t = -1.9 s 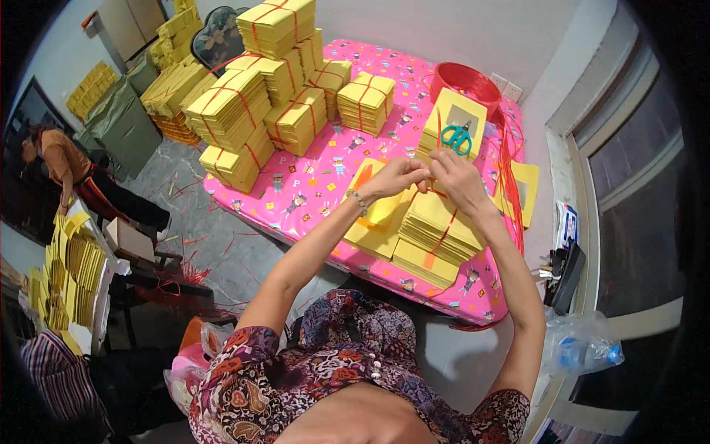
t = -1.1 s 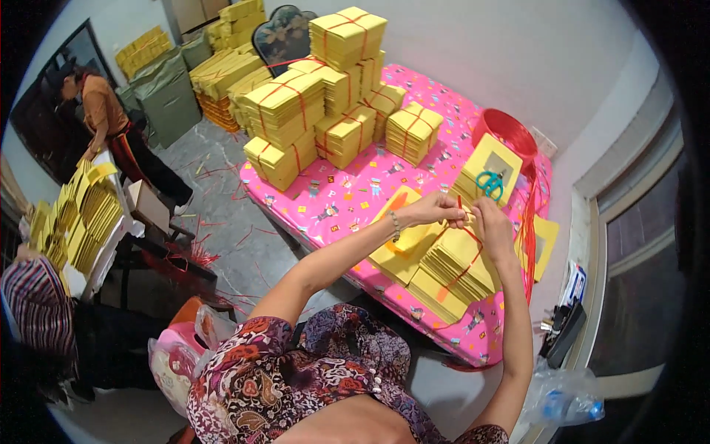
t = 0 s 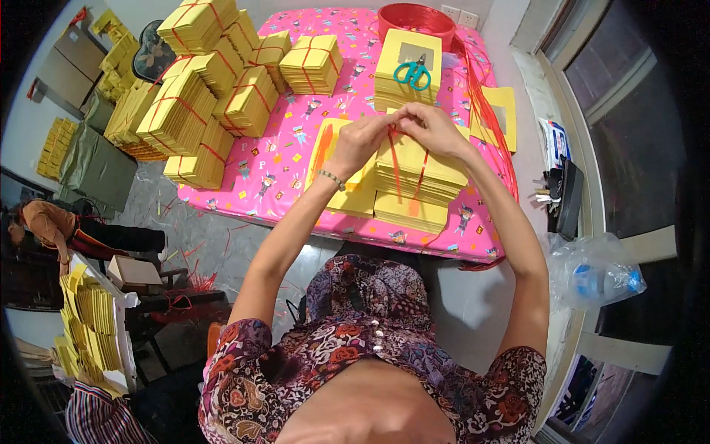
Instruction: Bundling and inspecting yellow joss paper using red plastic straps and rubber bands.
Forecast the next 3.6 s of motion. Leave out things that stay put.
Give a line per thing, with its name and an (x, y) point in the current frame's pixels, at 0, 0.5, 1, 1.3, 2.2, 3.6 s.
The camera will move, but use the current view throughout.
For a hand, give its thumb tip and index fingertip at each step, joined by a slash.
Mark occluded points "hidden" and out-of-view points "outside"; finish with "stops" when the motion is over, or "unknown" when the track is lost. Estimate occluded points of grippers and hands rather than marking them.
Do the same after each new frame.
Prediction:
yellow joss paper bundle tied with red strap: (422, 164) (420, 162) (421, 161) (419, 162) (414, 156) (340, 155)
left hand: (388, 129)/(395, 123) (383, 126)/(388, 120) (371, 142)/(370, 140) (364, 139)/(368, 137) (390, 199)/(368, 154) (307, 153)/(288, 145)
right hand: (401, 123)/(396, 120) (396, 122)/(397, 121) (409, 125)/(414, 122) (409, 123)/(412, 121) (429, 191)/(461, 157) (363, 166)/(395, 144)

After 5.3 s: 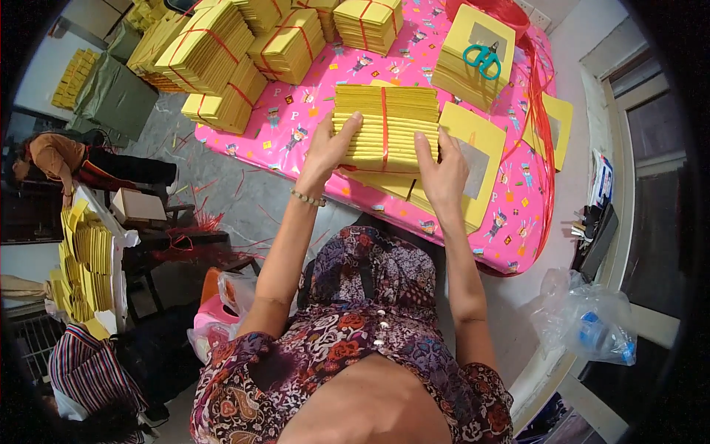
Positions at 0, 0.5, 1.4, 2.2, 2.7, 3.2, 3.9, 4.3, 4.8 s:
yellow joss paper bundle tied with red strap: (385, 129) (390, 127) (389, 123) (386, 126) (380, 111) (381, 123) stops
left hand: (360, 112)/(358, 112) (372, 139)/(343, 120) (368, 135)/(343, 112) (346, 125)/(346, 111) (362, 156)/(327, 107) (361, 143)/(316, 121) (357, 136)/(326, 121) (355, 135)/(326, 120) (362, 137)/(323, 117)
right hand: (419, 135)/(433, 127) (429, 148)/(439, 131) (419, 139)/(425, 123) (415, 148)/(432, 120) (409, 159)/(434, 120) (426, 152)/(436, 131) (433, 134)/(442, 118) (423, 130)/(428, 123) (429, 122)/(429, 116)

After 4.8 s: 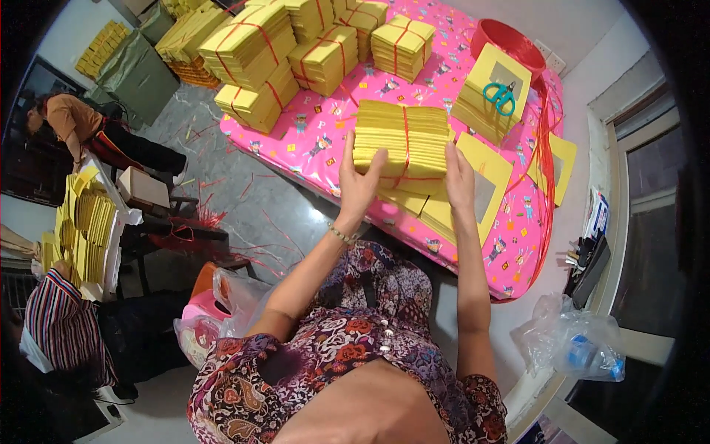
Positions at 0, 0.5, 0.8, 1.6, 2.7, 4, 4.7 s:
yellow joss paper bundle tied with red strap: (403, 144) (393, 138) (380, 121) (364, 110) hidden hidden hidden
left hand: (384, 153)/(349, 129) (376, 169)/(369, 130) (353, 127)/(356, 127) (319, 107)/(343, 124) outside/(386, 5) (437, 223)/(449, 210) (440, 219)/(447, 207)
right hand: (446, 147)/(445, 143) (421, 175)/(437, 149) (421, 112)/(426, 116) (461, 194)/(471, 180) (455, 208)/(467, 193) (472, 242)/(484, 227) (475, 240)/(477, 233)

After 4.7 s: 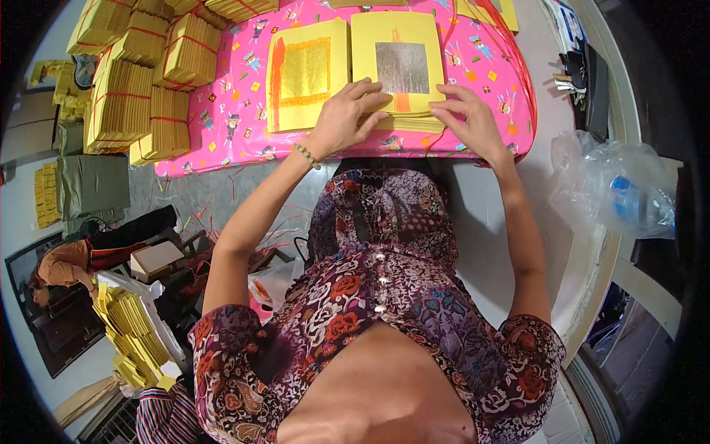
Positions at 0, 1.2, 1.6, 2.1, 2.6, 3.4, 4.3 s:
thin batch of silver-foil yellow joss paper: (397, 64) (399, 62) (401, 35) (389, 44) (407, 53) (424, 68) (442, 78)
left hand: (384, 115)/(386, 98) (400, 118)/(394, 89) (371, 80)/(380, 59) (350, 71)/(346, 63) (357, 65)/(352, 51) (381, 66)/(380, 53) (423, 81)/(420, 46)
right hand: (438, 114)/(437, 105) (438, 101)/(440, 99) (470, 45)/(462, 29) (469, 18)/(447, 16) (486, 24)/(464, 17) (489, 35)/(464, 25) (428, 45)/(405, 51)

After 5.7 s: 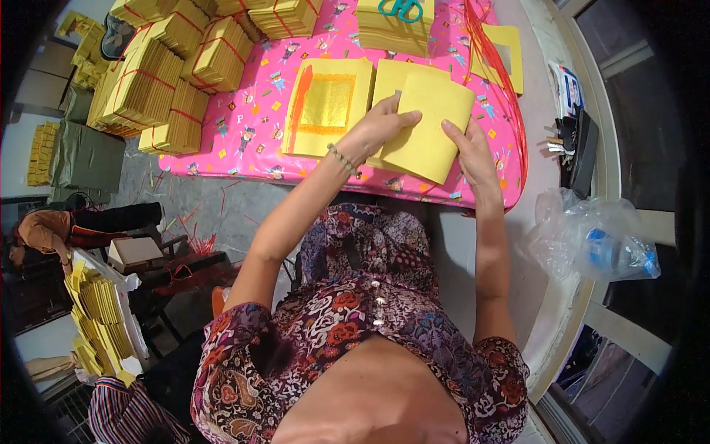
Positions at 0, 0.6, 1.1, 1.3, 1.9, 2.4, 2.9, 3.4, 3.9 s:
thin batch of silver-foil yellow joss paper: (429, 125) (452, 119) (443, 132) (442, 134) (436, 142) (433, 153) (465, 150) (487, 146) (501, 147)
thin batch of silver-foil yellow joss paper: (388, 83) (388, 83) (388, 83) (388, 83) (388, 83) (388, 83) (388, 83) (388, 83) (415, 119)
left hand: (422, 112)/(422, 106) (432, 125)/(424, 90) (427, 118)/(425, 99) (429, 120)/(430, 103) (416, 121)/(418, 114) (410, 133)/(410, 119) (425, 128)/(427, 121) (395, 164)/(400, 143) (397, 165)/(402, 145)
right hand: (446, 120)/(443, 105) (463, 130)/(462, 110) (466, 109)/(454, 105) (472, 102)/(461, 100) (439, 157)/(432, 160) (451, 156)/(443, 155) (482, 146)/(479, 141) (509, 160)/(521, 160) (432, 171)/(437, 152)

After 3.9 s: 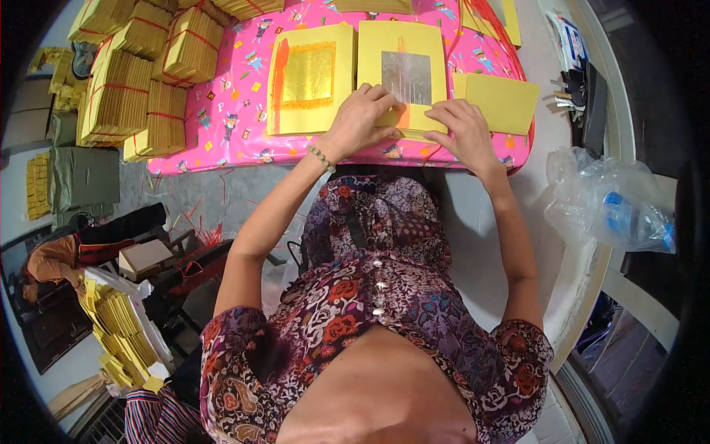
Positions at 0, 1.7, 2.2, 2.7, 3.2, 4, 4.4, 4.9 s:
thin batch of silver-foil yellow joss paper: (402, 78) (409, 49) (412, 40) (412, 92) (415, 82) (427, 80) (420, 80) (420, 87)
left hand: (394, 129)/(396, 107) (387, 74)/(380, 65) (392, 69)/(388, 55) (394, 80)/(392, 58) (389, 76)/(394, 57) (401, 83)/(401, 59) (400, 88)/(401, 63) (400, 90)/(403, 71)
right hand: (432, 133)/(435, 112) (450, 74)/(465, 63) (417, 64)/(420, 45) (424, 91)/(425, 68) (423, 102)/(430, 71) (421, 91)/(434, 65) (418, 96)/(429, 73) (420, 101)/(429, 80)

